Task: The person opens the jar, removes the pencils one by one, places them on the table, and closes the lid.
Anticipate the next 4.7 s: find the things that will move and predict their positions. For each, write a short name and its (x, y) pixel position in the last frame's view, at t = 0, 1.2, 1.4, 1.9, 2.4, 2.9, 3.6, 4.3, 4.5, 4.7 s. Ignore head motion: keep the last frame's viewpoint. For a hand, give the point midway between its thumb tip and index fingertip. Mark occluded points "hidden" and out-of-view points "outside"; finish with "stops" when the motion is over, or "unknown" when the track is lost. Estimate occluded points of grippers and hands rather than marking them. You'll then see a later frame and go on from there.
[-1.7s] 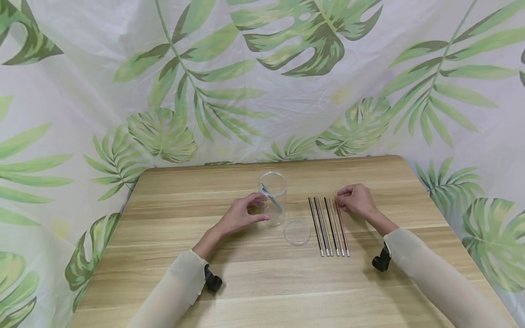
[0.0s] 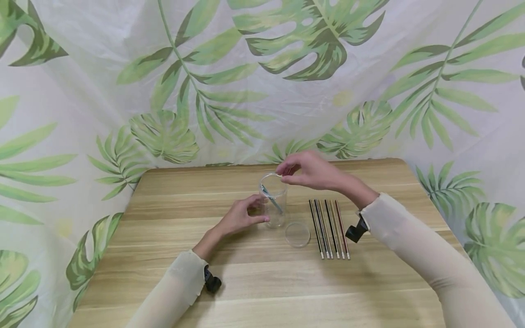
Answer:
yellow pencil: hidden (273, 203) (274, 203) (274, 203) (274, 202) (272, 198) (273, 181) (281, 164) (288, 159) (297, 155)
right hand: (270, 178) (255, 189) (255, 189) (256, 190) (256, 190) (257, 185) (263, 161) (280, 135) (290, 127) (297, 125)

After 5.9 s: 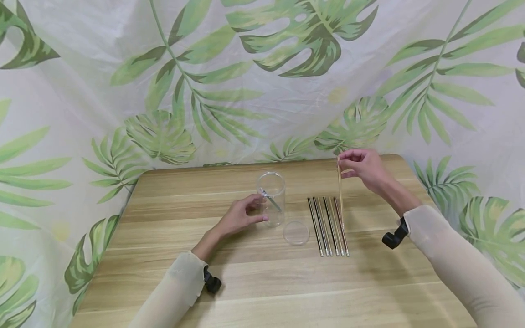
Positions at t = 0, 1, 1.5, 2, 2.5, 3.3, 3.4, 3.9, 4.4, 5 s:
yellow pencil: (340, 194) (352, 219) (352, 226) (349, 227) stops
right hand: (327, 162) (336, 189) (335, 194) (332, 197) (331, 198) (331, 199) (330, 199) (330, 192) (307, 174) (279, 174)

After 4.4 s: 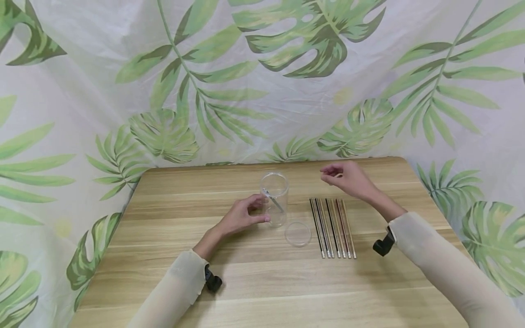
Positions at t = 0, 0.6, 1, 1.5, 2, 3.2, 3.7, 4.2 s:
right hand: (311, 175) (282, 175) (267, 177) (260, 188) (257, 192) (258, 191) (259, 188) (260, 179)

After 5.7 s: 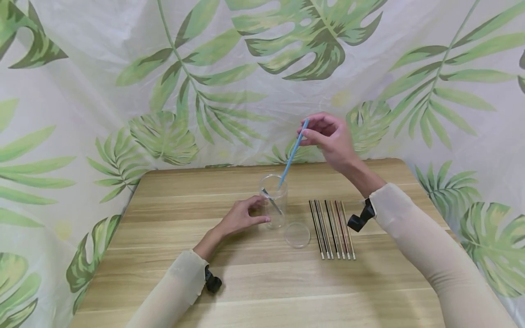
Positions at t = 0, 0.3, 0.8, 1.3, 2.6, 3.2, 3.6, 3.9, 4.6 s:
light blue pencil: (293, 154) (305, 154) (328, 161) (340, 176) (356, 217) (356, 225) stops
right hand: (291, 130) (304, 127) (322, 135) (329, 149) (340, 190) (339, 198) (338, 200) stops

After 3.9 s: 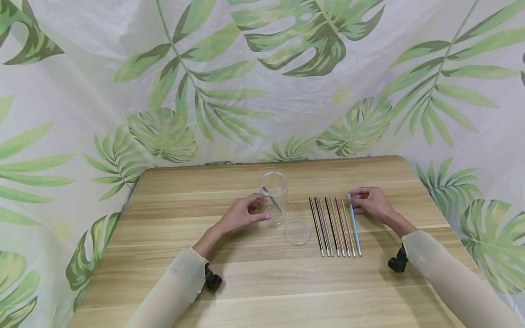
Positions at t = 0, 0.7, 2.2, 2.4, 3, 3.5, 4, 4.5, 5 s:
right hand: (338, 198) (337, 200) (338, 197) (337, 192) (314, 177) (291, 172) (273, 173) (261, 181) (256, 188)

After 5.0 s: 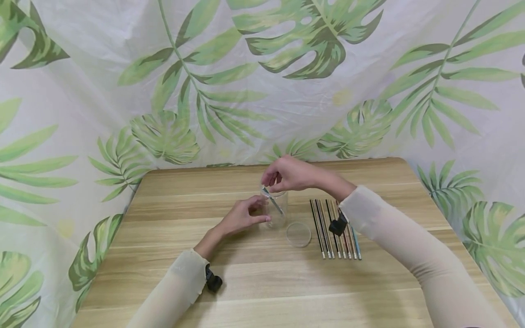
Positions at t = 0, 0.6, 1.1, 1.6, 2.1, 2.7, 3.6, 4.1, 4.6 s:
teal and black striped pencil: (273, 201) (274, 201) (274, 201) (273, 200) (273, 196) (277, 188) (287, 158) (304, 149) (328, 169)
right hand: (257, 189) (255, 191) (256, 189) (256, 188) (256, 181) (260, 169) (286, 129) (309, 117) (322, 136)

